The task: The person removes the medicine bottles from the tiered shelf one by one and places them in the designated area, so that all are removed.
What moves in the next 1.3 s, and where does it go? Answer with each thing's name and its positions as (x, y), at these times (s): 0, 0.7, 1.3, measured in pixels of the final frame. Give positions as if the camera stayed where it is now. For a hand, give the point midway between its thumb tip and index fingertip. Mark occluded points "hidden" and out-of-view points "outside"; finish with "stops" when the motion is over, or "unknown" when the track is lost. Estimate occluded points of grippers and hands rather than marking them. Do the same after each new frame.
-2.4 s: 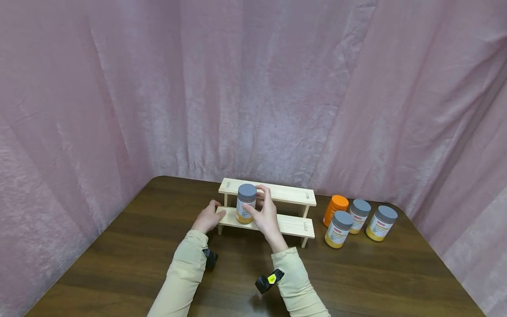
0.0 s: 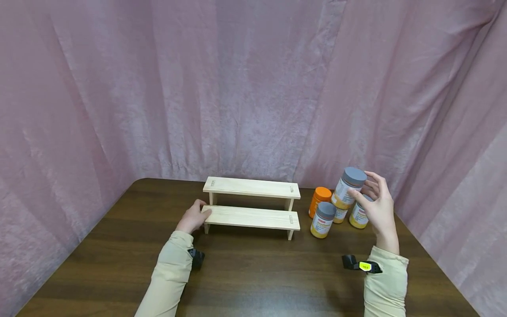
grey-lidded medicine bottle with white and yellow label: (348, 188) (354, 206) (349, 225)
right hand: (354, 180) (358, 197) (353, 216)

